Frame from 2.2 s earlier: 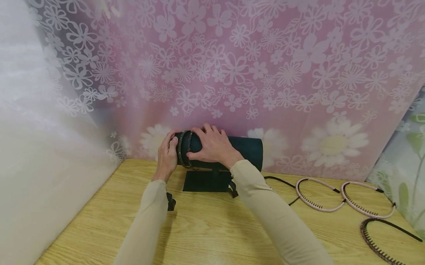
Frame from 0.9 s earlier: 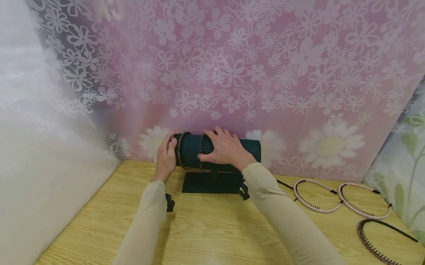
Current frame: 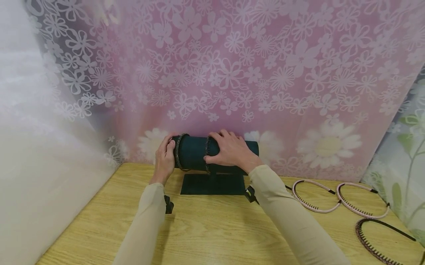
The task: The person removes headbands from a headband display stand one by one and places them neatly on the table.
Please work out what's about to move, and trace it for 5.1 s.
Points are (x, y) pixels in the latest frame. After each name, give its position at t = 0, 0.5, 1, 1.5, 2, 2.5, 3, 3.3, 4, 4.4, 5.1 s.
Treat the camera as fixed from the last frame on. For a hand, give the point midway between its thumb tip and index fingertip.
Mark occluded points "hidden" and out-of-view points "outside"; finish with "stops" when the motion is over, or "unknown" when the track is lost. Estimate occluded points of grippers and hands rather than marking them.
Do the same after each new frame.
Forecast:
black toothed headband: (207, 154) (212, 154) (216, 155) (220, 156) (224, 156) (229, 156) (233, 157) (235, 157) (241, 157) (244, 158) (248, 158)
right hand: (211, 146) (215, 146) (219, 147) (223, 147) (228, 148) (232, 148) (236, 149) (239, 149) (245, 149) (247, 149) (251, 150)

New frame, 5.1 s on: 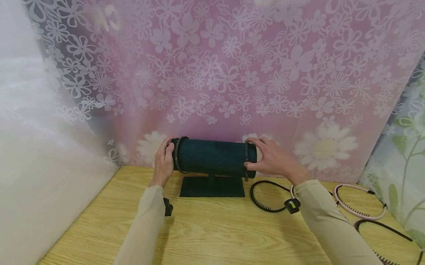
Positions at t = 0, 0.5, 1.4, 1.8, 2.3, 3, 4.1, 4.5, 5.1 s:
black toothed headband: (246, 160) (248, 160) (251, 160) (253, 160) (253, 160) (256, 158) (269, 162) (274, 168) (281, 181)
right hand: (249, 152) (251, 152) (253, 153) (255, 153) (256, 155) (261, 158) (275, 166) (281, 172) (285, 186)

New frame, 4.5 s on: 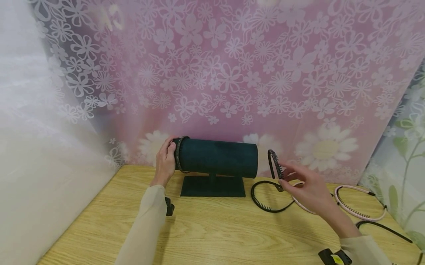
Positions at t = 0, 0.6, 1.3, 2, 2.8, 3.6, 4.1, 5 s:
black toothed headband: (276, 169) (282, 181) (291, 197) (301, 213) (315, 230) (327, 237) stops
right hand: (282, 173) (286, 187) (294, 205) (297, 223) (304, 240) (315, 247) (315, 243) (300, 206)

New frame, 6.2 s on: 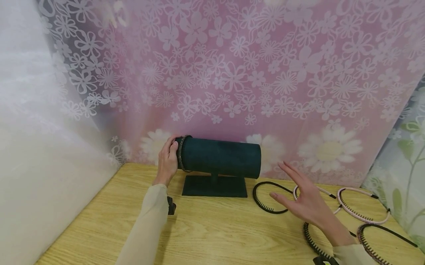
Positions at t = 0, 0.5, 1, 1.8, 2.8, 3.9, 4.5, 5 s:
right hand: (279, 179) (268, 170) (256, 163) (239, 156) (218, 149) (200, 148) (192, 150) (188, 150)

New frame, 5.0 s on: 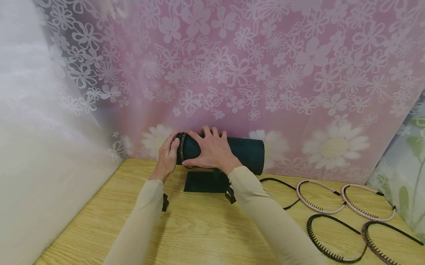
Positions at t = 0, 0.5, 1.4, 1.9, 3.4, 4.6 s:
dark brown toothed headband: (183, 149) (182, 150) (187, 150) (187, 150) (194, 151) (201, 151)
right hand: (190, 146) (189, 146) (194, 143) (193, 144) (199, 144) (205, 145)

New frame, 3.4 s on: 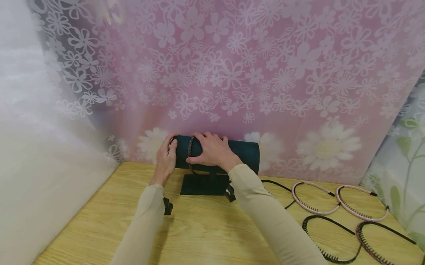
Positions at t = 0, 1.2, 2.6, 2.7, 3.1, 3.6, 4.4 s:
dark brown toothed headband: (190, 153) (197, 154) (208, 154) (210, 154) (213, 155) (218, 155) (222, 156)
right hand: (194, 146) (201, 147) (213, 149) (214, 149) (217, 149) (222, 150) (226, 151)

